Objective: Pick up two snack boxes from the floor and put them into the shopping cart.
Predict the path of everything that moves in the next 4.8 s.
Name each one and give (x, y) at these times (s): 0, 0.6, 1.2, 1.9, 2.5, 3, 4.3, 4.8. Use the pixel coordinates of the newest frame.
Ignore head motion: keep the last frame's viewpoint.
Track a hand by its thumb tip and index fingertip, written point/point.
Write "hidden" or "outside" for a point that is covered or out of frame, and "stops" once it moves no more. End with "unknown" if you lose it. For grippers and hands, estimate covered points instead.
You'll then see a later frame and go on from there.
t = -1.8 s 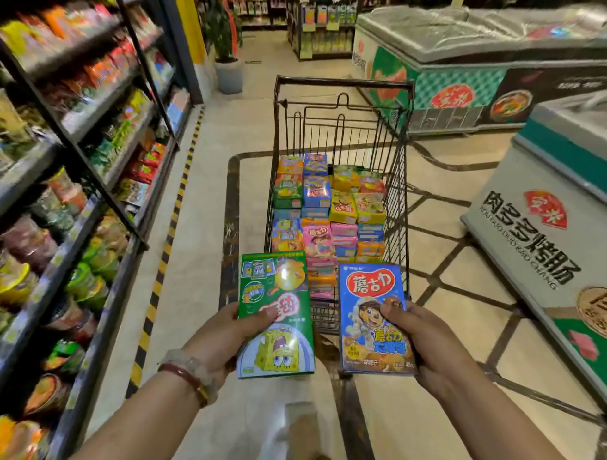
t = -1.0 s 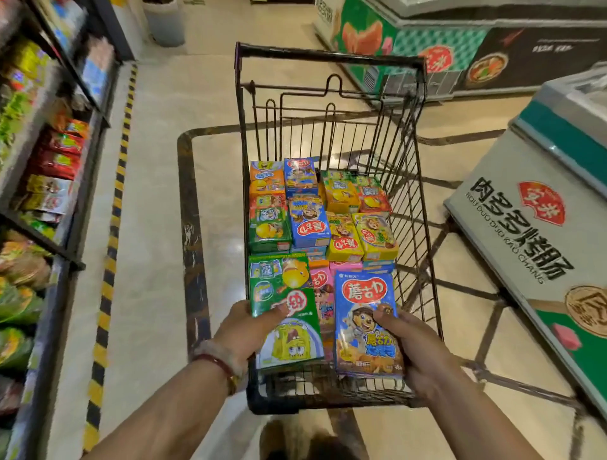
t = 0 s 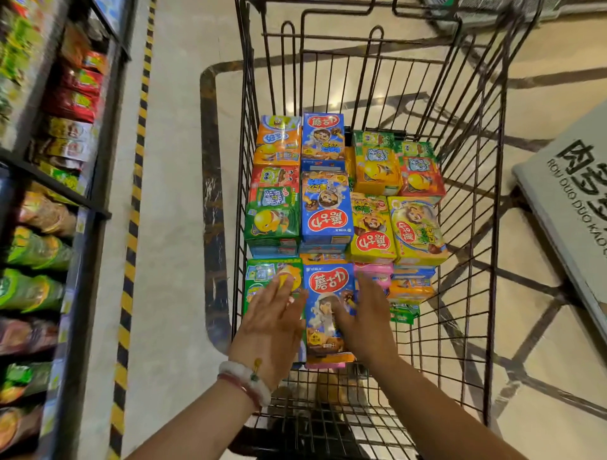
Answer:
green SpongeBob snack box: (271, 299) (271, 315) (271, 315) (271, 315) (271, 315) hidden hidden hidden
blue chocolate mushroom snack box: (329, 310) (329, 323) (329, 323) (329, 323) (329, 323) hidden hidden hidden
left hand: (294, 323)/(299, 290) (304, 304)/(298, 265) (183, 323)/(215, 175) unknown
right hand: (334, 296)/(345, 277) (313, 308)/(316, 289) (289, 313)/(300, 228) unknown

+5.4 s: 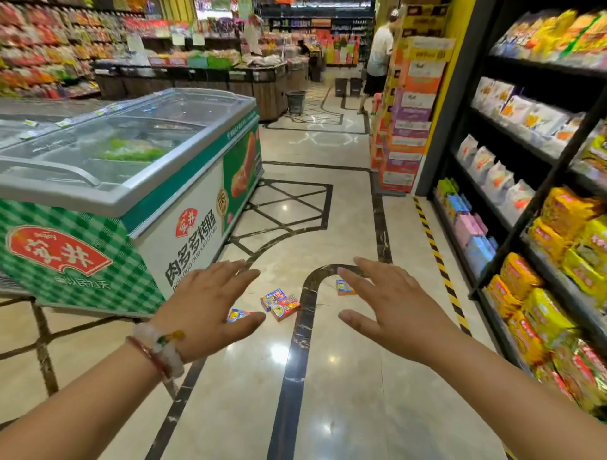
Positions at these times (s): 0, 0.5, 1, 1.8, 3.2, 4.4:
red and blue SpongeBob snack box: (237, 317) (237, 317) (237, 317) (237, 317) (242, 289) (223, 160)
blue chocolate mushroom snack box: (273, 300) (273, 300) (273, 300) (273, 300) (266, 283) (258, 162)
left hand: (262, 322)/(265, 260) (261, 233)/(254, 219) (251, 199)/(246, 191) (252, 238)/(246, 236) (244, 285)/(241, 289) (223, 154)/(222, 162)
right hand: (347, 312)/(333, 256) (309, 221)/(309, 212) (284, 189)/(280, 181) (267, 226)/(269, 229) (266, 282)/(267, 278) (259, 158)/(261, 159)

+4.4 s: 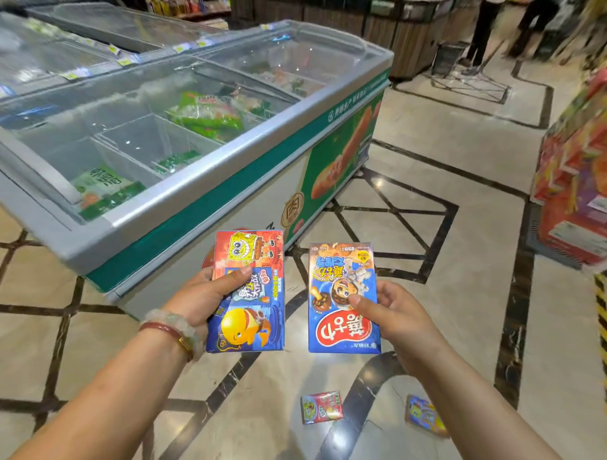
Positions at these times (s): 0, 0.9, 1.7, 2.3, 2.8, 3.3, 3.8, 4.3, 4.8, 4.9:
red and blue SpongeBob snack box: (247, 291) outside hidden hidden hidden hidden hidden hidden hidden hidden
blue chocolate mushroom snack box: (343, 298) outside hidden hidden hidden hidden hidden hidden hidden hidden
left hand: (254, 272)/(255, 271) outside unknown
right hand: (348, 296)/(353, 289) outside unknown

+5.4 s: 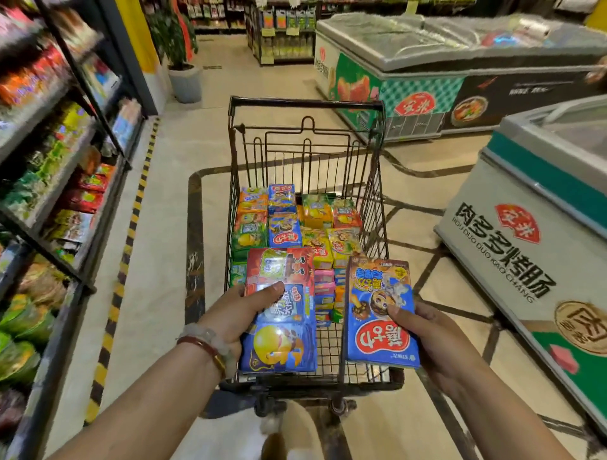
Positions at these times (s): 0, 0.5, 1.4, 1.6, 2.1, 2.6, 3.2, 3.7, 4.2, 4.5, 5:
red and blue SpongeBob snack box: (279, 310) (285, 227) (319, 199) (319, 200) (316, 196) (316, 196) (316, 196) (316, 196) (316, 196) hidden hidden
blue chocolate mushroom snack box: (381, 311) (355, 239) (345, 205) (342, 207) (345, 203) (345, 203) (345, 203) (345, 203) (345, 203) hidden hidden
left hand: (292, 283)/(285, 282) (294, 196)/(281, 209) (314, 193)/(302, 179) (320, 193)/(317, 193) (325, 199)/(320, 189) (319, 183)/(312, 164) (241, 126)/(240, 99) (194, 202)/(160, 155) unknown
right hand: (387, 308)/(380, 306) (359, 233)/(358, 236) (349, 199)/(350, 199) (347, 207)/(348, 196) (332, 195)/(334, 201) (333, 179)/(329, 165) (290, 137)/(288, 109) (268, 183)/(226, 153) outside unknown

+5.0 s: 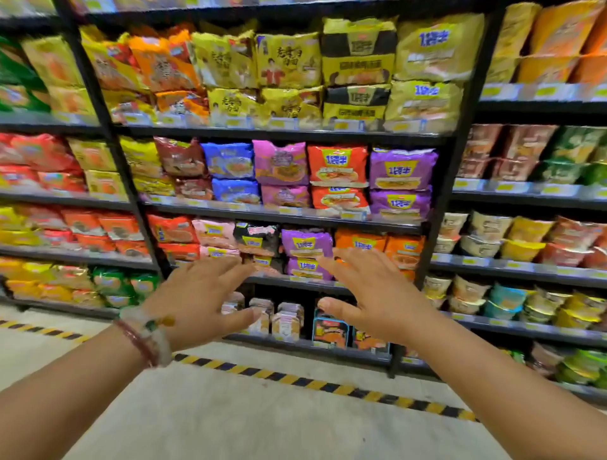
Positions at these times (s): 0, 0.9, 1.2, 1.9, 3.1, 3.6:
left hand: (260, 317)/(266, 257) outside outside outside outside outside
right hand: (315, 300)/(312, 251) (34, 245)/(12, 230) outside outside outside outside

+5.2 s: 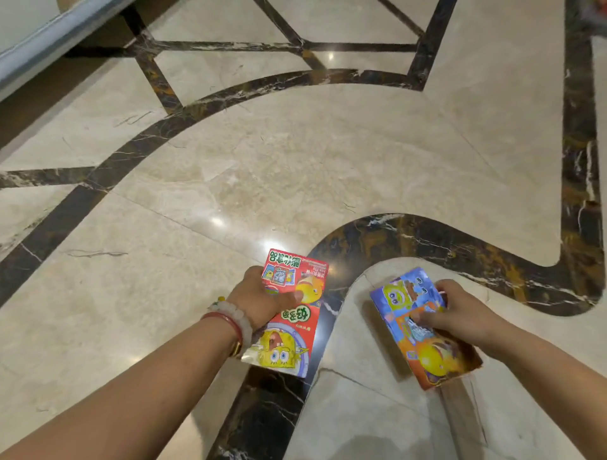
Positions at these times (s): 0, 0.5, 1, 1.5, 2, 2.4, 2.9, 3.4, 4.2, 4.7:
blue and orange SpongeBob snack box: (425, 328) outside hidden hidden hidden hidden hidden hidden hidden hidden

